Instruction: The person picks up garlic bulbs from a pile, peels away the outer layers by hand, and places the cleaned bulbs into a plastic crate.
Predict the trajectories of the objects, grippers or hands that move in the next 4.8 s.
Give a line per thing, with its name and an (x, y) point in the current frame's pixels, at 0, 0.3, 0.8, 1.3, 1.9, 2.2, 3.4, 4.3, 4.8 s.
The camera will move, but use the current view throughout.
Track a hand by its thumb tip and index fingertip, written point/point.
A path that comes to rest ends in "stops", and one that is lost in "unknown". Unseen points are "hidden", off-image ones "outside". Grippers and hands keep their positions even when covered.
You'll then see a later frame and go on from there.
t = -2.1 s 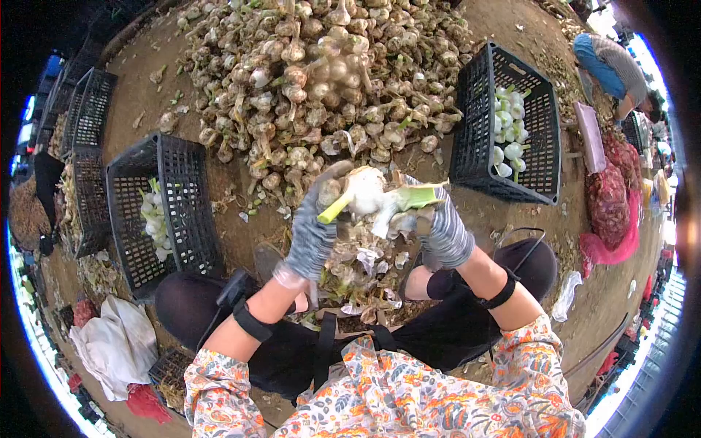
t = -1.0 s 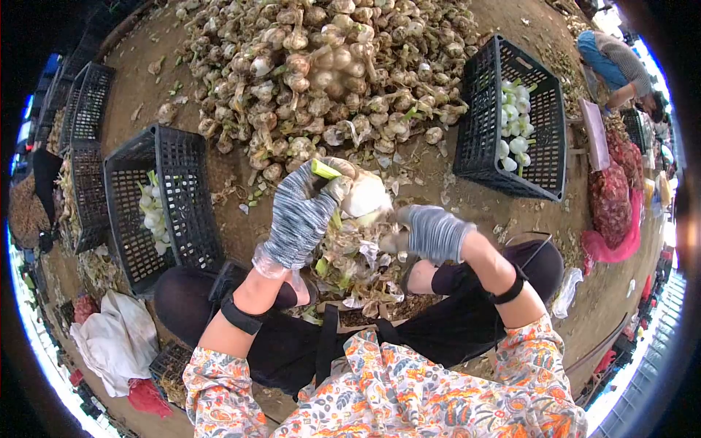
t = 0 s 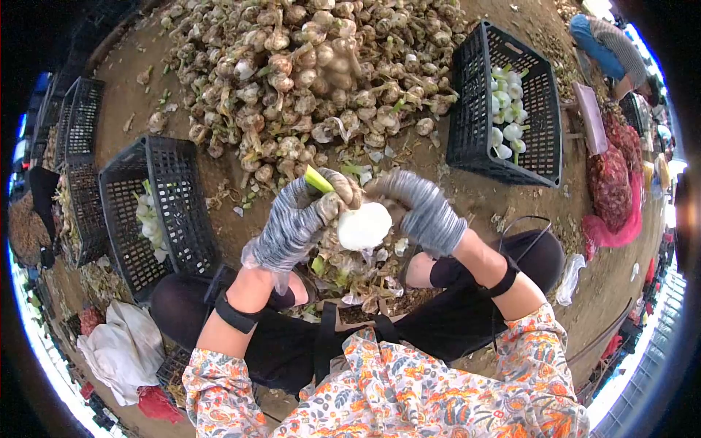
garlic bulb with green stem: (363, 224) (345, 193) (351, 202) (351, 197) (456, 139) hidden hidden hidden hidden
garlic bulb with green stem: hidden hidden hidden hidden hidden hidden (364, 186) (354, 189) (350, 192)
left hand: (347, 210)/(352, 199) (320, 182)/(328, 175) (329, 191)/(330, 189) (327, 193)/(333, 193) (352, 207)/(352, 200) (343, 201)/(348, 196) (378, 221)/(361, 161) (325, 159)/(367, 164) (355, 188)/(352, 168)
right hand: (388, 206)/(381, 192) (427, 220)/(412, 205) (435, 133)/(430, 137) (401, 171)/(403, 162) (475, 126)/(457, 129) (414, 119)/(416, 116) (388, 176)/(387, 167) (388, 204)/(375, 192) (375, 184)/(373, 178)

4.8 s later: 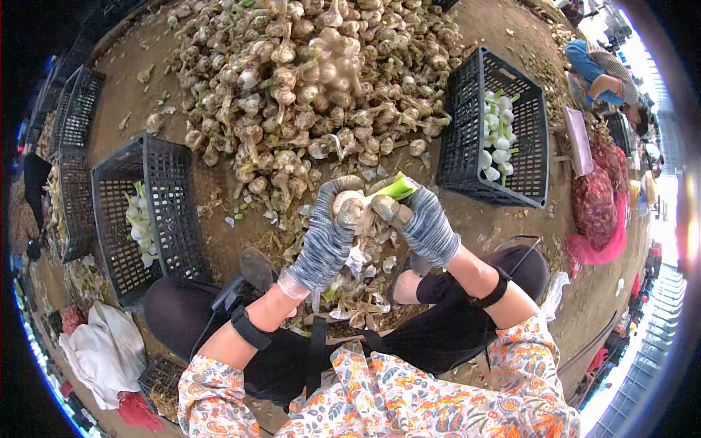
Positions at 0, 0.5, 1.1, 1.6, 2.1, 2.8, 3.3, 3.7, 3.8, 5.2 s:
garlic bulb with green stem: (353, 208) (358, 213) (361, 212) (349, 208) (350, 208) (370, 211) (361, 214) (366, 217) (366, 219) (345, 192)
left hand: (358, 204)/(355, 186) (338, 193)/(359, 190) (355, 192)/(363, 189) (333, 180)/(346, 199) (326, 181)/(353, 190) (357, 210)/(364, 194) (355, 203)/(355, 190) (358, 210)/(357, 192) (361, 211)/(367, 198) (320, 184)/(330, 182)
right hand: (378, 202)/(375, 196) (392, 204)/(382, 189) (381, 208)/(379, 196) (381, 224)/(376, 200) (398, 208)/(381, 198) (420, 174)/(403, 180) (376, 215)/(382, 205) (380, 210)/(381, 202) (378, 219)/(380, 205) (418, 206)/(411, 196)

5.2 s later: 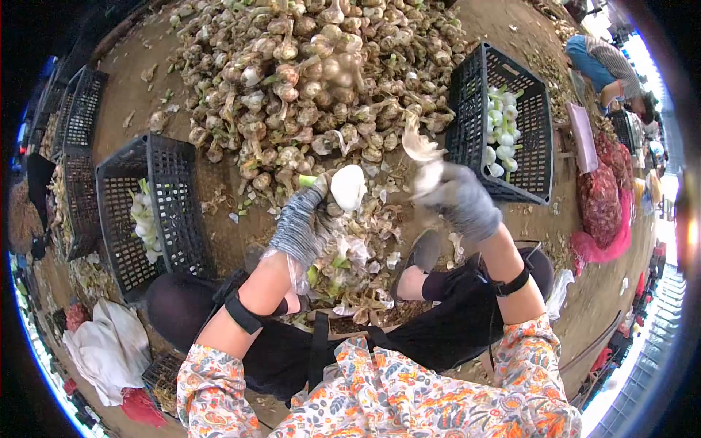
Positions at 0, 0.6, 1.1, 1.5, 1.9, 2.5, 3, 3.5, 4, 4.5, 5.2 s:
garlic bulb with green stem: (347, 186) (475, 136) hidden hidden hidden hidden hidden hidden hidden hidden hidden
garlic bulb with thick stem: (421, 141) (421, 141) (421, 143) (361, 191) (373, 205) (374, 205) (353, 225) (369, 225) (366, 205) (362, 210) (353, 195)
left hand: (322, 179)/(332, 176) (365, 220)/(366, 208) (352, 211)/(357, 204) (358, 198)/(349, 180) (382, 235)/(360, 184) (383, 236)/(365, 186) (347, 178)/(366, 214) (356, 196)/(365, 198) (362, 203)/(357, 188) (341, 198)/(357, 186) (331, 191)/(344, 194)
right hand: (420, 200)/(413, 190) (498, 133)/(467, 128) (419, 141)/(424, 148) (372, 207)/(372, 177) (393, 200)/(394, 184) (396, 202)/(392, 193) (387, 240)/(377, 221) (395, 224)/(385, 215) (397, 207)/(389, 196) (372, 248)/(364, 234) (427, 180)/(420, 164)

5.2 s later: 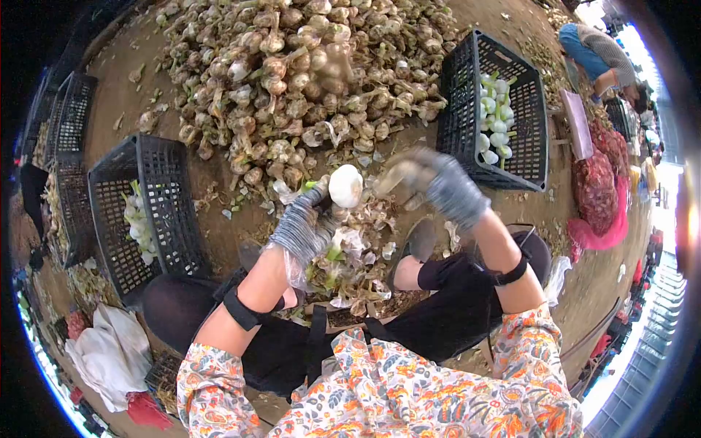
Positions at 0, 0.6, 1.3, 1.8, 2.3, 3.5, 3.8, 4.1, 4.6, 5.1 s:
garlic bulb with thick stem: (345, 186) (500, 97) hidden hidden hidden hidden hidden hidden hidden hidden
garlic bulb with thin dry stem: hidden hidden (369, 119) (368, 192) (368, 187) (358, 187) (350, 194) (344, 181) (344, 188) (356, 195)
left hand: (322, 184)/(336, 186) (345, 200)/(351, 197) (333, 183)/(315, 158) (375, 213)/(367, 161) (378, 209)/(365, 157) (363, 198)/(358, 160) (325, 168)/(355, 177) (343, 196)/(335, 165) (329, 161)/(342, 173) (334, 168)/(366, 180)
right hand: (420, 169)/(411, 152) (492, 115)/(470, 107) (375, 124)/(363, 119) (393, 177)/(391, 174) (388, 176)/(389, 167) (384, 183)/(382, 167) (376, 204)/(373, 186) (363, 190)/(361, 176) (368, 202)/(366, 190) (397, 202)/(386, 191)

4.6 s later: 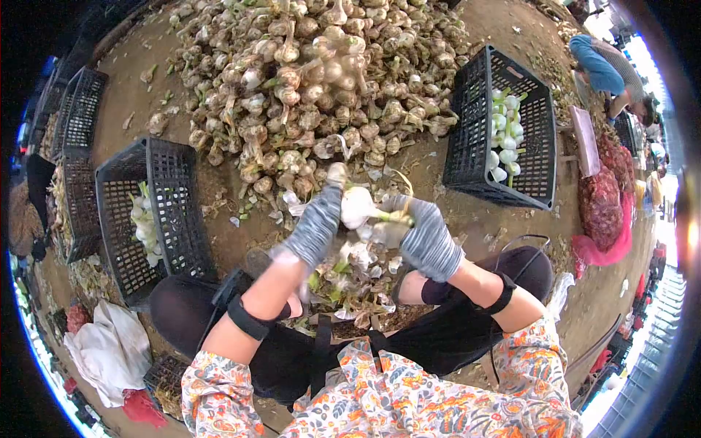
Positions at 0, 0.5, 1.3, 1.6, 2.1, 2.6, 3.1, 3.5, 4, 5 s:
garlic bulb with thin dry stem: (357, 207) (369, 217) (374, 209) (378, 183) (387, 215) (366, 186) (376, 200) (376, 208) (363, 196) hidden
left hand: (344, 180)/(355, 192) (349, 189)/(380, 201) (380, 225)/(376, 182) (367, 197)/(359, 170) (368, 216)/(371, 194) (347, 197)/(352, 182) (357, 202)/(357, 199) (364, 206)/(357, 206) (335, 193)/(342, 197) (285, 199)/(289, 190)
right hand: (380, 223)/(379, 211) (410, 225)/(399, 213) (393, 195)/(392, 185) (398, 194)/(400, 188) (433, 168)/(427, 169) (386, 201)/(393, 191) (395, 194)/(397, 184) (390, 201)/(392, 198) (401, 210)/(403, 198) (384, 149)/(387, 141)

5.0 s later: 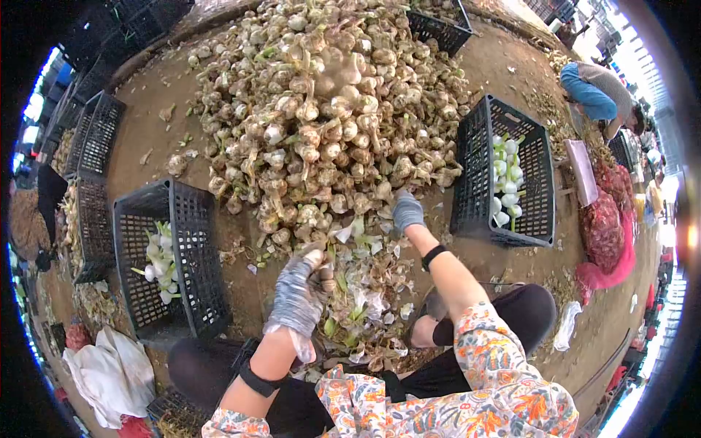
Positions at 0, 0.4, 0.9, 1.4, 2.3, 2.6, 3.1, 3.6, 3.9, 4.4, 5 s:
garlic bulb with short stem: (401, 195) (384, 257) (406, 268) (411, 267) (410, 270) (396, 274) (394, 265) (402, 274) (411, 288) (398, 278) (400, 280)
left hand: (316, 254)/(318, 246) (392, 285)/(373, 233) (423, 296)/(400, 252) (415, 286)/(411, 255) (403, 269)/(413, 258) (373, 235)/(396, 248) (406, 263)/(392, 243) (406, 272)/(397, 251) (406, 278)/(406, 268) (397, 269)/(397, 251) (394, 268)/(394, 255)
right hand: (395, 203)/(398, 195) (419, 243)/(410, 241) (420, 258)/(421, 246) (437, 270)/(431, 247) (434, 276)/(432, 251) (426, 287)/(422, 261) (415, 274)/(410, 257) (429, 272)/(418, 253) (442, 247)/(430, 252) (409, 270)/(408, 259) (417, 279)/(410, 264)

